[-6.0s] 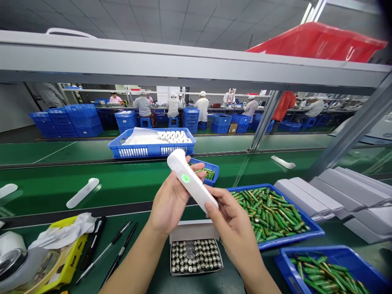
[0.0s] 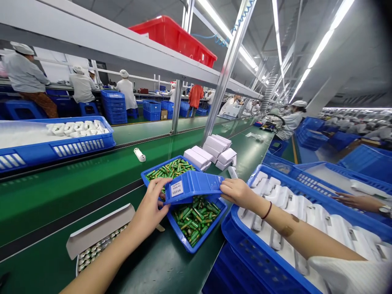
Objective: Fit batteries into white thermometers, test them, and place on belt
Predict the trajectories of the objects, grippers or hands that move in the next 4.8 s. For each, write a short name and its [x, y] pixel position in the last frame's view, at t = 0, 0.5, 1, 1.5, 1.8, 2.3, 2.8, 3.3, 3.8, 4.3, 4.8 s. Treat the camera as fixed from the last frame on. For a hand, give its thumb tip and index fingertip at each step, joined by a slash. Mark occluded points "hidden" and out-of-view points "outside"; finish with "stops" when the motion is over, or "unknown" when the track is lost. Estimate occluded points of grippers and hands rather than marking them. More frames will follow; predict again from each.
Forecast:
white thermometer: [140, 154] [140, 154] [140, 154] [140, 154] [115, 164] [93, 161] [42, 207] [39, 220] outside outside outside
blue tray with white label: [195, 187] [209, 141] outside [122, 15] [115, 3] stops
pair of green batteries: hidden hidden hidden hidden hidden hidden hidden [142, 193] [50, 238] [64, 225] [81, 212]
left hand: [166, 202]/[173, 181] [147, 179]/[150, 165] [128, 172]/[128, 162] [121, 170]/[121, 161] [112, 170]/[113, 168] [91, 158]/[78, 154] [33, 171]/[47, 166] [40, 175]/[58, 164] outside/[14, 168] [10, 178]/[23, 168] [31, 180]/[50, 174]
right hand: [220, 194]/[224, 196] [234, 152]/[236, 161] [185, 2]/[189, 6] outside [157, 48]/[151, 39] [176, 167]/[179, 164] [177, 179]/[179, 173] [139, 174]/[142, 174] [45, 256]/[53, 244] [98, 194]/[91, 200] [66, 224]/[72, 209]

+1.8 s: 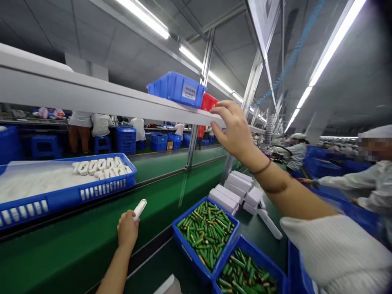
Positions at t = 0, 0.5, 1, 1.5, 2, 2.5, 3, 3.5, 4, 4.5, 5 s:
white thermometer: [138, 210] [182, 255] hidden hidden hidden hidden hidden hidden [105, 290] [50, 280] hidden
blue tray of green batteries: [248, 274] [248, 274] [248, 274] [248, 274] [248, 274] [248, 274] [248, 274] [248, 274] outside [252, 275] [255, 277]
white cardboard battery box: [168, 287] [168, 287] [168, 287] [168, 287] [168, 287] [168, 287] [168, 287] [168, 287] [168, 287] [168, 287] outside
pair of green batteries: hidden hidden hidden [215, 274] outside outside outside hidden hidden hidden hidden
left hand: [135, 218]/[136, 215] [128, 209]/[114, 204] [99, 244]/[111, 234] [111, 251]/[130, 236] [84, 268]/[112, 256] [92, 264]/[111, 251] [109, 264]/[124, 253] [148, 266]/[143, 231] [81, 237]/[99, 230] [70, 266]/[68, 252] outside
right hand: [213, 120]/[208, 114] [216, 219]/[217, 215] [212, 232]/[212, 223] [207, 245]/[207, 243] outside [180, 284]/outside outside [172, 293]/[161, 277] outside outside/[229, 291] outside

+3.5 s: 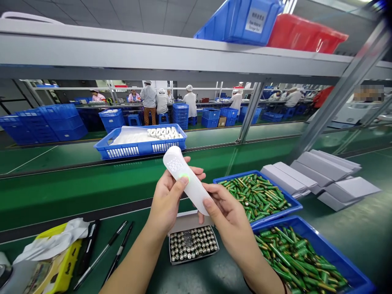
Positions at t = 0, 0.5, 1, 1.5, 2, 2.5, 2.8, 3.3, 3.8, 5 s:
white thermometer: [188, 180] [162, 168] [143, 176] [6, 236] stops
blue tray of green batteries: [297, 263] [304, 261] [305, 251] [311, 258] stops
small knife with cream handle: [229, 243] [229, 243] [229, 243] [223, 237] [208, 220] [205, 252] [209, 254] [217, 247] [226, 239] [237, 265]
left hand: [189, 174]/[188, 159] [154, 159]/[163, 160] [151, 180]/[150, 174] [197, 247]/[200, 254] [190, 249]/[192, 256] [193, 236]/[192, 227] [194, 242]/[193, 232] [201, 251]/[200, 251] [199, 281]/[220, 268] [186, 263]/[194, 259]
right hand: [205, 196]/[199, 189] [247, 246]/[242, 232] [280, 270]/[266, 248] [231, 241]/[227, 244] [210, 222]/[207, 228] [197, 249]/[200, 262] [198, 251]/[199, 261] [220, 231]/[222, 247] [217, 253]/[218, 247] [230, 267]/[225, 263]

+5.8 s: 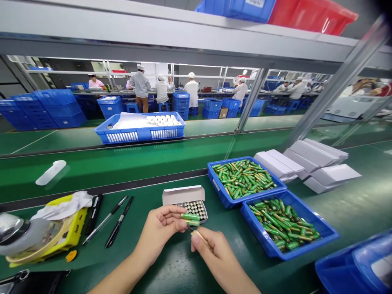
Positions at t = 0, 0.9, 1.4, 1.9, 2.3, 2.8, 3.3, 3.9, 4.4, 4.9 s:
small knife with cream handle: [197, 236] [213, 229] [298, 216] [225, 227] [205, 233] [203, 237] [212, 235] [219, 234] [286, 223] [219, 233]
pair of green batteries: [190, 219] [200, 244] [286, 210] hidden hidden hidden hidden hidden hidden hidden
pair of green batteries: hidden hidden hidden hidden hidden [197, 219] [202, 228] [207, 242] [270, 217] hidden
left hand: [190, 222]/[187, 212] [192, 250]/[202, 248] [177, 216]/[183, 218] [187, 222]/[189, 220] [188, 223]/[193, 223] [198, 220]/[195, 211] [205, 237]/[199, 229] [196, 246]/[207, 246] [182, 219]/[185, 215] [188, 217]/[190, 217]
right hand: [192, 233]/[196, 254] [197, 236]/[204, 240] [279, 211]/[288, 219] [219, 230]/[216, 228] [204, 239]/[195, 227] [199, 236]/[209, 257] [208, 232]/[215, 255] [201, 239]/[211, 243] [258, 216]/[271, 225] [216, 234]/[214, 236]

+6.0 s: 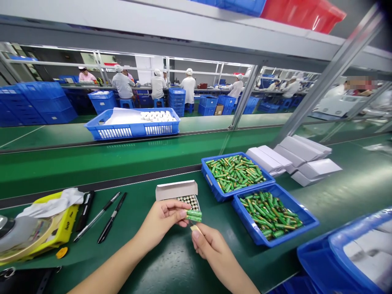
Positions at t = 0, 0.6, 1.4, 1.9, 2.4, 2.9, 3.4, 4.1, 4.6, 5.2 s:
white cardboard battery box: [178, 202] [178, 202] [178, 202] [178, 202] [178, 202] [178, 203] [183, 209] stops
small knife with cream handle: [196, 231] [204, 226] [219, 226] [246, 221] [224, 215] [196, 223] [199, 226] [208, 225] [213, 229] [279, 211]
pair of green batteries: [194, 216] [195, 223] [201, 234] [227, 221] hidden hidden hidden hidden hidden hidden
pair of green batteries: hidden hidden hidden hidden hidden hidden [194, 210] [196, 219] [198, 236] [266, 207]
left hand: [190, 212]/[192, 208] [197, 232]/[193, 223] [195, 242]/[203, 240] [178, 208]/[179, 205] [181, 208]/[182, 207] [182, 204]/[183, 203] [191, 209]/[189, 201] [195, 227]/[191, 222] [188, 248]/[199, 247] [175, 218]/[178, 217]
right hand: [193, 228]/[197, 248] [203, 223]/[206, 244] [201, 229]/[212, 235] [227, 219]/[232, 221] [218, 216]/[216, 217] [195, 226]/[189, 221] [193, 221]/[201, 239] [204, 220]/[208, 241] [196, 232]/[206, 238] [258, 206]/[266, 215]

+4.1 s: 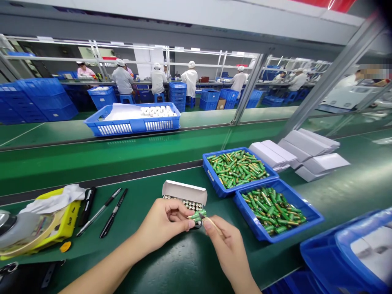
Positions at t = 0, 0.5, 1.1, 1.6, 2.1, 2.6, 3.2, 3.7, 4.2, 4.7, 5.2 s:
small knife with cream handle: [209, 222] [214, 226] [283, 208] [200, 228] [202, 220] [198, 234] [198, 234] [199, 226] [209, 228] [220, 230] [280, 213]
pair of green batteries: [197, 216] [199, 233] [269, 204] hidden hidden hidden hidden hidden hidden hidden hidden
pair of green batteries: hidden hidden hidden hidden hidden hidden [186, 199] [198, 210] [198, 236] [204, 245] [270, 208]
left hand: [196, 224]/[192, 219] [189, 245]/[200, 244] [176, 215]/[179, 213] [177, 211]/[181, 209] [184, 217]/[189, 216] [185, 203]/[187, 204] [185, 197]/[184, 195] [197, 212]/[194, 203] [195, 240]/[197, 233] [194, 223]/[198, 225] [184, 204]/[188, 207]
right hand: [205, 217]/[209, 237] [197, 229]/[207, 235] [261, 202]/[270, 211] [198, 233]/[196, 231] [206, 220]/[198, 222] [200, 232]/[191, 230] [198, 234]/[194, 237] [198, 224]/[200, 244] [230, 208]/[228, 222] [204, 237]/[218, 236] [261, 204]/[270, 216]

